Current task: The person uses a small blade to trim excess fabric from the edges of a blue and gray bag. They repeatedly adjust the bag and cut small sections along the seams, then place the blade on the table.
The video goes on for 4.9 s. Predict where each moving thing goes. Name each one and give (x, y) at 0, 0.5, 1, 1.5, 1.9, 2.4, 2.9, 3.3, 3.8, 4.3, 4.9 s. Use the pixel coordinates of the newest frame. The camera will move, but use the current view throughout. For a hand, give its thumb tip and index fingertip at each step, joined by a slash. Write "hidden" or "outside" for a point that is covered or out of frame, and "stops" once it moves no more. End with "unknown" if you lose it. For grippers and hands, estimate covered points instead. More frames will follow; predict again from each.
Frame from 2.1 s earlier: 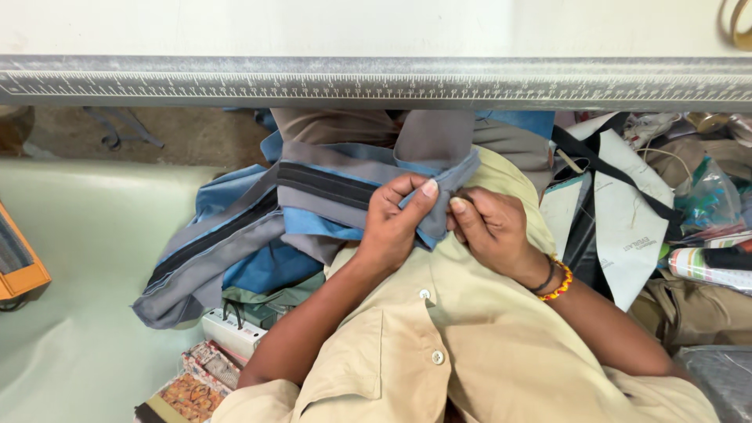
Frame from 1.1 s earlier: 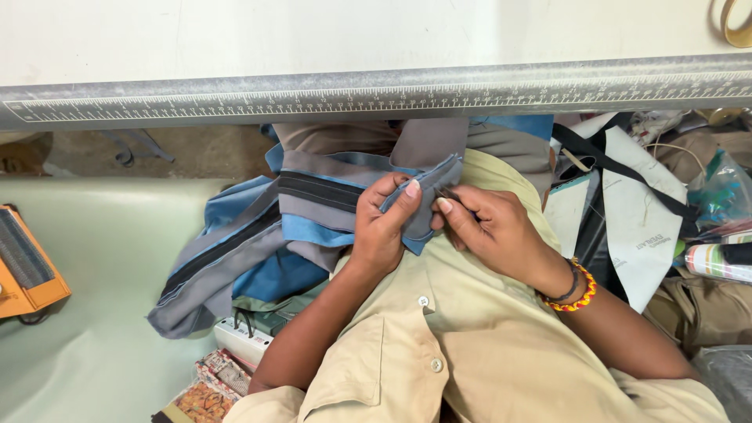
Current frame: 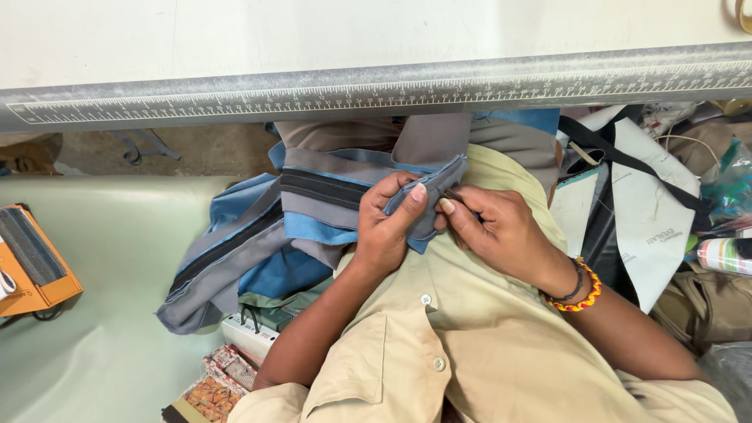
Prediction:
blue and gray zippered fabric bag: (301, 219) (301, 220) (301, 223) (294, 230) (294, 232) (286, 227) (294, 223) (297, 223) (296, 225) (290, 222) (275, 236)
purple thread snips: (456, 199) (456, 201) (473, 200) (492, 199) (507, 198) (452, 198) (449, 198) (452, 199) (456, 198) (460, 197) (447, 246)
left hand: (420, 193)/(427, 194) (424, 194)/(428, 203) (419, 188)/(432, 196) (425, 188)/(437, 195) (407, 182)/(421, 182) (424, 204)/(427, 192) (417, 196)/(426, 195) (420, 198)/(428, 193) (419, 193)/(423, 207) (411, 190)/(427, 183) (379, 213)/(376, 213)
right hand: (446, 208)/(444, 220) (447, 211)/(451, 218) (443, 210)/(449, 217) (441, 207)/(449, 213) (495, 181)/(491, 181) (446, 204)/(442, 209) (443, 208)/(445, 216) (444, 210)/(447, 219) (436, 211)/(446, 217) (466, 200)/(460, 203) (416, 240)/(422, 229)

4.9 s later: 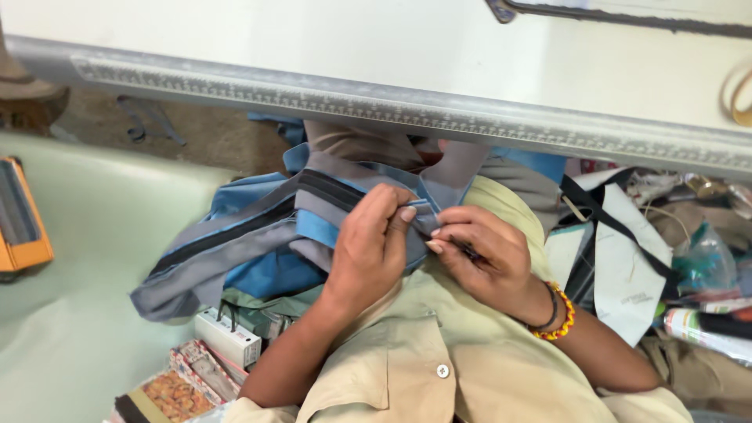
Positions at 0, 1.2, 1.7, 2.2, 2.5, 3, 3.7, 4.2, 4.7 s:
blue and gray zippered fabric bag: (308, 216) (297, 200) (292, 201) (294, 202) (296, 200) (292, 202) (293, 206) stops
purple thread snips: (468, 250) (478, 242) (479, 242) (480, 241) (480, 240) (479, 242) (472, 248) (488, 276) (471, 266)
left hand: (412, 209)/(409, 209) (439, 232)/(439, 209) (440, 231)/(443, 210) (441, 230)/(442, 210) (440, 230)/(444, 209) (442, 235)/(443, 214) (442, 240)/(446, 216) (442, 245)/(448, 222) (441, 249)/(450, 231)
right hand: (439, 241)/(446, 231) (466, 248)/(463, 243) (468, 251)/(466, 247) (469, 252)/(467, 247) (468, 250)/(466, 246) (469, 251)/(469, 244) (477, 251)/(464, 254) (473, 257)/(464, 262) (471, 271)/(470, 267)

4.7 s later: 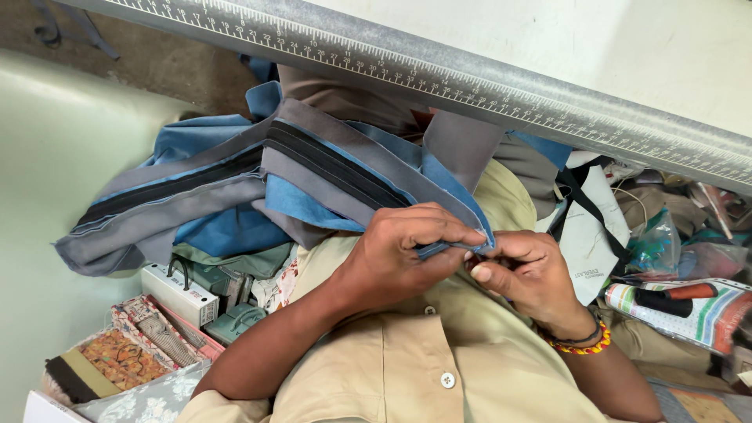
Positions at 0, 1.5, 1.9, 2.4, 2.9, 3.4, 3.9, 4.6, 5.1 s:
purple thread snips: (477, 264) (499, 250) (501, 253) (502, 254) (500, 253) (490, 251) hidden hidden hidden
left hand: (461, 253)/(476, 235) (465, 242)/(474, 213) (464, 244)/(481, 214) (464, 244)/(481, 215) (464, 245)/(478, 220) (460, 247)/(473, 228) stops
right hand: (478, 271)/(474, 264) (482, 253)/(472, 258) (484, 257)/(474, 260) (482, 257)/(473, 259) (482, 256)/(474, 259) (484, 251)/(475, 251) (479, 253)/(474, 256) stops

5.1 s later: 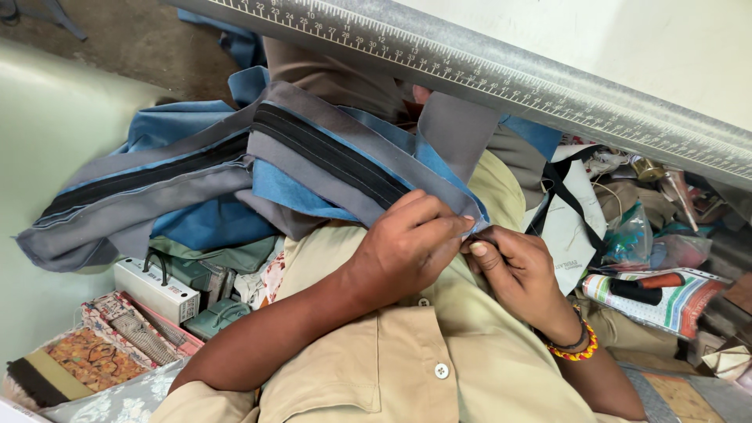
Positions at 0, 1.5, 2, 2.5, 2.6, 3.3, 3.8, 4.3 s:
left hand: (459, 236)/(470, 219) (461, 245)/(473, 228) (461, 242)/(473, 226) (459, 244)/(472, 227) (459, 245)/(471, 228) (459, 243)/(469, 231) (459, 244)/(469, 234) (457, 249)/(467, 239)
right hand: (473, 244)/(469, 250) (471, 249)/(467, 246) (472, 247)/(468, 245) (470, 248)/(470, 243) (470, 248)/(470, 242) (480, 250)/(473, 246) (475, 252)/(475, 248) (468, 258)/(475, 251)

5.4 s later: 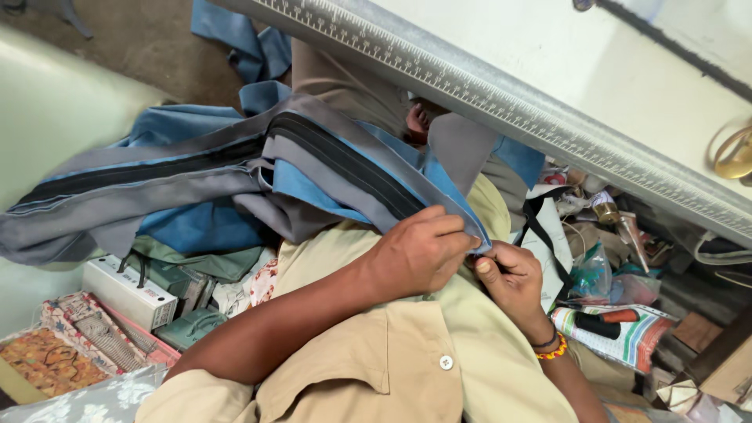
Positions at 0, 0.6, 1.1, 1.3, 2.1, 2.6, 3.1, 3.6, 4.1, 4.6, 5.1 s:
blue and gray zippered fabric bag: (278, 169) (278, 167) (277, 169) (282, 170) (298, 174) (305, 169) (324, 168) (338, 172) (345, 168) stops
purple thread snips: hidden (490, 260) (496, 265) (499, 267) (509, 276) (552, 241) (548, 242) (563, 261) (524, 262) stops
left hand: (465, 252)/(476, 243) (467, 249)/(474, 242) (457, 244)/(460, 244) (462, 242)/(460, 243) (470, 244)/(472, 240) (475, 261)/(478, 254) (479, 259)/(495, 219) (480, 243)/(479, 228) (481, 238)/(484, 223) stops
right hand: (477, 262)/(476, 262) (495, 267)/(465, 258) (481, 254)/(458, 255) (480, 251)/(460, 264) (491, 266)/(471, 254) (537, 232)/(522, 234) (490, 247)/(495, 222) (495, 239)/(500, 230) (477, 263)/(461, 251) (479, 263)/(465, 259) (477, 259)/(464, 261)

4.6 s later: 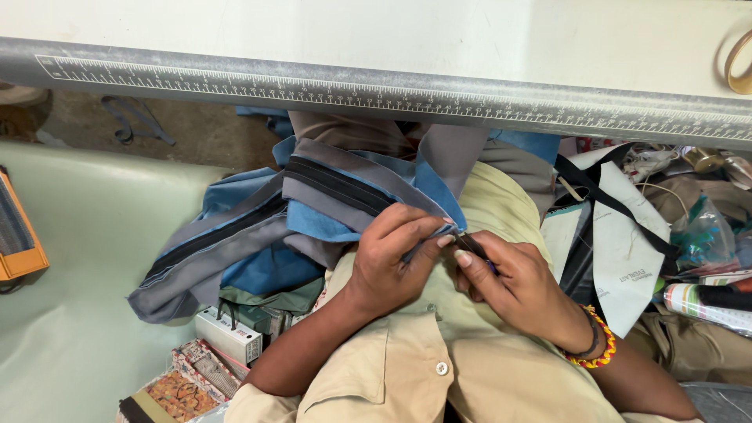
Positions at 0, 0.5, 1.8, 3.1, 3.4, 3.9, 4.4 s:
blue and gray zippered fabric bag: (300, 207) (302, 207) (306, 206) (292, 217) (279, 215) (272, 208) (285, 211)
purple thread snips: (476, 250) (477, 248) (478, 247) (489, 235) (590, 76) outside (575, 4)
left hand: (447, 238)/(443, 225) (450, 238)/(444, 226) (449, 237)/(445, 228) (446, 253)/(437, 226) (410, 233)/(421, 214) (418, 247)/(420, 231) (447, 251)/(433, 197)
right hand: (462, 260)/(453, 258) (461, 257)/(454, 260) (460, 257)/(454, 262) (460, 225)/(468, 210) (570, 85)/(590, 39) (531, 79)/(542, 69) (489, 221)/(482, 207)

